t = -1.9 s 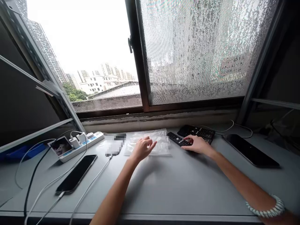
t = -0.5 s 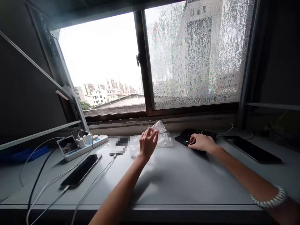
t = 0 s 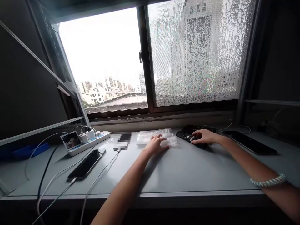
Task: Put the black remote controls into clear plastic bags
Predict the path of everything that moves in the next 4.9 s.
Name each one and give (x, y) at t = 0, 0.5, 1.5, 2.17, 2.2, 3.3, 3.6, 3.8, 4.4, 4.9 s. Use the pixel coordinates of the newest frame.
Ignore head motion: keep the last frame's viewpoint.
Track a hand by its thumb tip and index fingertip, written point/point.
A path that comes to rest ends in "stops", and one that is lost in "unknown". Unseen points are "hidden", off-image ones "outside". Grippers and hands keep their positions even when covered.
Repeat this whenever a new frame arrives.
black remote control: (188, 137) (189, 138) (188, 131) (170, 121) (169, 121) (169, 119) (178, 116) (180, 120) (178, 129) (176, 129)
clear plastic bag: (156, 140) (155, 140) (149, 143) (142, 144) (142, 144) (141, 145) (141, 147) (142, 145) (142, 146) (142, 149)
left hand: (169, 146)/(167, 139) (167, 146)/(167, 137) (165, 138)/(166, 130) (162, 142)/(158, 140) (163, 143)/(158, 140) (157, 139)/(159, 140) (157, 138)/(158, 138) (159, 138)/(159, 135) (162, 138)/(162, 132) (166, 141)/(162, 138)
right hand: (192, 142)/(191, 137) (192, 140)/(192, 137) (191, 135)/(191, 131) (175, 124)/(173, 119) (174, 123)/(172, 119) (181, 129)/(171, 131) (182, 123)/(178, 119) (189, 119)/(189, 117) (188, 121)/(187, 121) (184, 121)/(182, 119)

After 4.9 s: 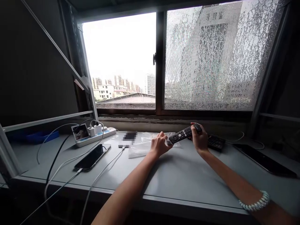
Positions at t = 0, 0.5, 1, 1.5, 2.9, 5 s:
black remote control: (183, 134) (179, 136) (173, 140) (173, 140) (175, 134) (158, 149)
clear plastic bag: (146, 149) (144, 149) (147, 148) (148, 147) (161, 140) (163, 148)
left hand: (172, 145)/(167, 141) (171, 144)/(167, 139) (173, 143)/(170, 138) (176, 144)/(172, 138) (178, 142)/(171, 132) (186, 153)/(181, 146)
right hand: (193, 127)/(191, 124) (184, 130)/(184, 131) (175, 136)/(174, 136) (172, 139)/(172, 137) (188, 126)/(177, 128) (178, 146)/(173, 139)

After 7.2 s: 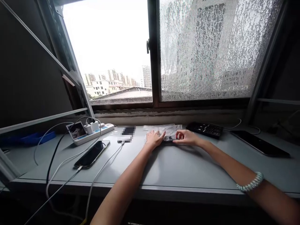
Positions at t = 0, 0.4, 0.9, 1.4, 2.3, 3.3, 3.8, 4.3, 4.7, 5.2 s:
black remote control: (165, 138) (163, 137) (165, 138) (164, 138) (156, 150) (132, 152) stops
clear plastic bag: (165, 138) (163, 137) (165, 138) (164, 138) (156, 149) (133, 151) stops
black remote control: (207, 132) (207, 132) (207, 132) (207, 132) (207, 131) (197, 122) (187, 123) (184, 122) (178, 123) (189, 122)
clear plastic bag: hidden hidden (181, 138) (181, 138) (181, 138) (174, 139) (172, 135) (146, 122) (151, 133) (152, 131)
left hand: (166, 132)/(159, 133) (161, 131)/(153, 129) (166, 132)/(163, 130) (176, 143)/(169, 139) (178, 147)/(162, 145) (168, 142)/(169, 133) (173, 137)/(175, 137) (155, 125)/(163, 114) (161, 130)/(163, 132) (162, 127)/(161, 127)
right hand: (174, 142)/(177, 140) (174, 137)/(178, 137) (188, 130)/(185, 127) (193, 132)/(191, 129) (202, 132)/(200, 129) (192, 124)/(197, 121) (185, 125)/(183, 120) (184, 122)/(183, 117) (181, 127)/(176, 121) (198, 119)/(193, 121)

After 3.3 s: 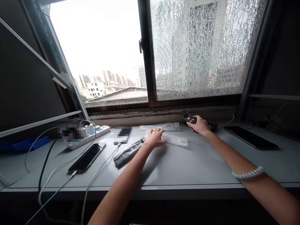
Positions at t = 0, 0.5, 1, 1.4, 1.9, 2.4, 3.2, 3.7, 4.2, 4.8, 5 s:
black remote control: (191, 120) (182, 122) (178, 121) (172, 122) (183, 121) (181, 123) (167, 128) (159, 132) (169, 127) (164, 126) (164, 128)
clear plastic bag: (170, 139) (167, 135) (140, 123) (146, 134) (147, 132) (143, 129) (145, 134) (146, 135) (162, 130) (163, 126) (164, 128)
left hand: (164, 141)/(165, 133) (169, 136)/(171, 136) (150, 125)/(158, 114) (157, 130)/(159, 132) (158, 127)/(157, 127) (156, 130)/(162, 122) (166, 132)/(162, 131) (168, 132)/(166, 127) (164, 134)/(159, 129) (164, 130)/(158, 127) (168, 132)/(161, 129)
right hand: (187, 123)/(192, 119) (180, 124)/(179, 119) (179, 121)/(179, 116) (176, 126)/(171, 120) (192, 117)/(188, 120) (192, 118)/(190, 118) (175, 122)/(170, 124) (168, 128)/(165, 130) (185, 117)/(178, 120) (179, 122)/(177, 122) (176, 128)/(175, 124)

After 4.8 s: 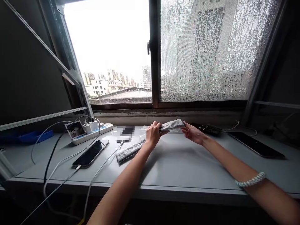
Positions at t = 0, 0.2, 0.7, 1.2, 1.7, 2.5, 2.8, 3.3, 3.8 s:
black remote control: (168, 127) (168, 129) (161, 133) (152, 130) (147, 130) (136, 138) (133, 142) (132, 143) (147, 150)
clear plastic bag: (167, 127) (168, 129) (166, 132) (159, 128) (151, 127) (140, 136) (136, 141) (134, 142) (149, 148)
black remote control: (210, 131) (210, 131) (210, 131) (210, 131) (210, 131) (207, 130) (206, 129) stops
left hand: (168, 131)/(162, 128) (171, 134)/(164, 130) (172, 137)/(168, 132) (165, 128)/(158, 125) (158, 124)/(153, 116) (157, 125)/(153, 128) (158, 133)/(152, 133) (153, 132)/(148, 132) (178, 133)/(181, 124)
right hand: (183, 124)/(181, 123) (179, 129)/(179, 125) (176, 134)/(173, 132) (183, 125)/(182, 123) (201, 129)/(202, 124) (203, 133)/(207, 129) stops

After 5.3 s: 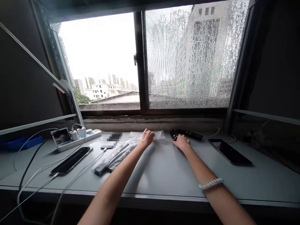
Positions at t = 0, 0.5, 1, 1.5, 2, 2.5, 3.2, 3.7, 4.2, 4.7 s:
black remote control: (176, 137) (174, 138) (178, 146) (176, 148) (175, 147) (174, 146) (174, 146) (172, 147) (173, 148) (170, 145)
clear plastic bag: (151, 136) (137, 127) (145, 174) (145, 177) (145, 175) (143, 176) (142, 175) (141, 163) (141, 170) (135, 173)
left hand: (153, 136)/(155, 138) (141, 127)/(144, 125) (144, 168)/(143, 170) (140, 170)/(143, 171) (139, 171)/(142, 170) (141, 169)/(138, 173) (140, 169)/(140, 173) (133, 166)/(146, 154) (142, 169)/(145, 162) (132, 169)/(148, 155)
right hand: (174, 142)/(179, 138) (172, 142)/(177, 142) (175, 150)/(180, 150) (174, 153)/(179, 153) (173, 152)/(178, 152) (173, 152)/(178, 152) (173, 152)/(178, 152) (172, 152)/(177, 153) (173, 153)/(177, 147) (173, 150)/(173, 142)

